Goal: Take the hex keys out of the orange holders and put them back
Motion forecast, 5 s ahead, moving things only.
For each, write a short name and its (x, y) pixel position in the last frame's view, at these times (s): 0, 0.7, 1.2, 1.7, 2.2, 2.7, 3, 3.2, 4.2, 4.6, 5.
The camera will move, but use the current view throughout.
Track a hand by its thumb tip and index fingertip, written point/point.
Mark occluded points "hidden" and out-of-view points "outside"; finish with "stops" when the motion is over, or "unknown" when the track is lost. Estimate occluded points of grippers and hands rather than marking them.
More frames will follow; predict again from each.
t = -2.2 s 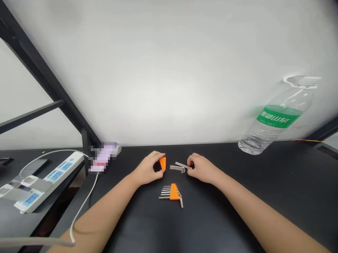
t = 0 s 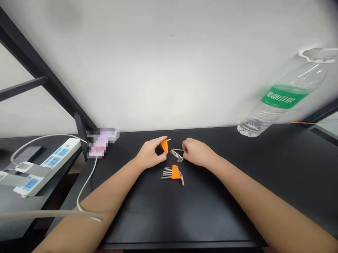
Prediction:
orange hex key holder: (165, 145) (165, 145) (166, 150) (168, 147) (164, 145) (165, 145) (165, 148) (166, 145) (165, 149) (169, 151) (167, 148)
silver hex key: (180, 150) (175, 142) (171, 145) (171, 142) hidden hidden hidden hidden hidden hidden hidden
silver hex key: hidden hidden hidden hidden hidden (177, 153) (178, 152) (175, 145) (173, 147) (172, 149) hidden
left hand: (165, 152)/(168, 138) (165, 152)/(169, 139) (167, 156)/(172, 143) (167, 154)/(170, 140) (165, 152)/(165, 142) (166, 153)/(166, 141) (167, 154)/(167, 142) (167, 154)/(167, 142) (165, 155)/(168, 143) (169, 158)/(172, 148) (167, 155)/(171, 144)
right hand: (188, 152)/(186, 151) (184, 143)/(177, 144) (179, 148)/(173, 147) (176, 146)/(170, 141) (179, 152)/(178, 154) (186, 156)/(185, 158) (188, 154)/(187, 156) (184, 148)/(179, 149) (182, 146)/(176, 148) (177, 151)/(173, 153) (181, 153)/(181, 156)

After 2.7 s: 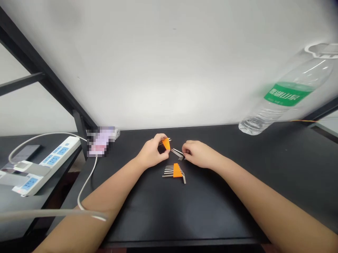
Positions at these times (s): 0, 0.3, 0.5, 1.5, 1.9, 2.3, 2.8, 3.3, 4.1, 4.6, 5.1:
orange hex key holder: (167, 143) (167, 146) (168, 144) (167, 148) (171, 149) (169, 146) stops
silver hex key: (179, 152) (180, 150) (177, 143) (175, 146) (175, 147) hidden hidden hidden hidden hidden hidden
left hand: (168, 151)/(168, 139) (168, 152)/(169, 140) (169, 153)/(169, 140) (167, 154)/(170, 142) (171, 156)/(174, 146) (169, 153)/(173, 143) stops
right hand: (188, 154)/(187, 157) (190, 153)/(190, 154) (186, 146)/(181, 147) (185, 145)/(178, 146) (179, 149)/(175, 151) (183, 152)/(183, 154) (185, 151)/(183, 153) (184, 150)/(180, 152) (184, 151)/(183, 153) (182, 153)/(183, 155) (179, 154)/(182, 155)

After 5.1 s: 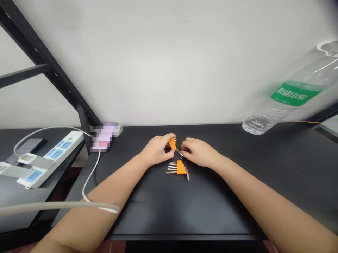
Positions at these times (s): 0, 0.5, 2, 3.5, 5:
right hand: (182, 151)/(186, 153) (193, 153)/(192, 155) (183, 150)/(177, 150) (180, 148)/(171, 136) (184, 145)/(180, 147)

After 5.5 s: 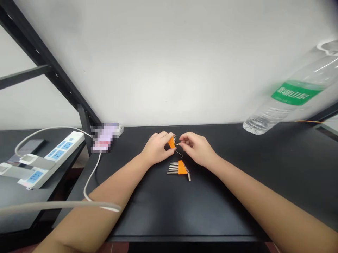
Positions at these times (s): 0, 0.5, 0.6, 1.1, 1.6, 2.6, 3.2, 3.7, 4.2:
thin silver hex key: (180, 154) (180, 154) (180, 154) (180, 154) (180, 154) (185, 152) (177, 145) stops
right hand: (183, 144)/(182, 143) (183, 146)/(178, 146) (183, 147)/(176, 147) (182, 148)/(179, 148) (183, 148)/(177, 150) (193, 154)/(193, 157) (185, 148)/(182, 150) (184, 147)/(179, 148) (183, 145)/(179, 146)

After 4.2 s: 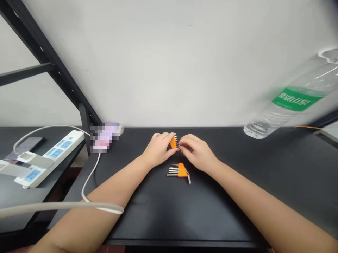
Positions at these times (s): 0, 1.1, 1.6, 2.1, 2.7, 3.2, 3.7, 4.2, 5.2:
orange hex key holder: (173, 142) (170, 139) (168, 139) (167, 143) (166, 141) stops
orange hex key holder: (182, 170) (182, 170) (182, 170) (181, 166) (180, 159) (178, 155) (169, 160) (163, 152) (164, 151)
large silver hex key: (178, 175) (178, 175) (178, 175) (178, 172) hidden hidden (177, 160) (182, 152) (177, 167)
silver hex key: hidden hidden hidden hidden hidden hidden (175, 159) (169, 151) (177, 155)
left hand: (179, 150)/(178, 136) (175, 144)/(173, 132) (172, 144)/(170, 132) (169, 147)/(170, 140) (181, 153)/(179, 144) (182, 162)/(178, 155) (173, 165)/(167, 159) (166, 158)/(167, 149) (166, 157)/(169, 145)
right hand: (183, 147)/(179, 148) (174, 162)/(174, 135) (185, 163)/(184, 159) (188, 174)/(187, 167) (182, 162)/(182, 157) (181, 160)/(179, 154) (183, 163)/(177, 159) (193, 154)/(187, 152) (188, 157)/(187, 159)

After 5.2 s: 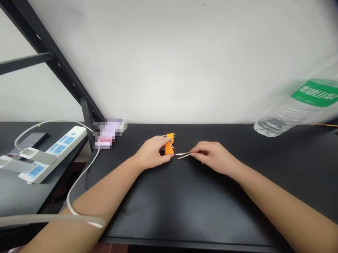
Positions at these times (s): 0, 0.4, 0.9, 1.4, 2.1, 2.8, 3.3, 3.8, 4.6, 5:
orange hex key holder: (169, 149) (170, 149) (172, 151) (171, 148) (175, 154) (177, 156) (176, 156) (171, 151) stops
silver hex key: (183, 154) (182, 154) (183, 155) (181, 157) (185, 165) stops
bunch of small silver hex keys: hidden hidden hidden hidden (178, 151) (182, 153) (184, 152) (187, 153) (189, 157) (189, 157)
left hand: (171, 155)/(174, 142) (173, 156)/(175, 142) (174, 158)/(176, 144) (174, 155)/(176, 139) (176, 161)/(181, 144) (179, 164)/(180, 150) (177, 165)/(178, 151) (174, 159)/(174, 147) stops
right hand: (194, 156)/(192, 157) (192, 157)/(189, 158) (190, 163)/(189, 165) (186, 160)/(188, 163) (182, 164)/(183, 156) (181, 157)/(186, 163) (187, 156)/(190, 162) (191, 152)/(195, 159) (198, 151)/(202, 155) (199, 154)/(198, 157)

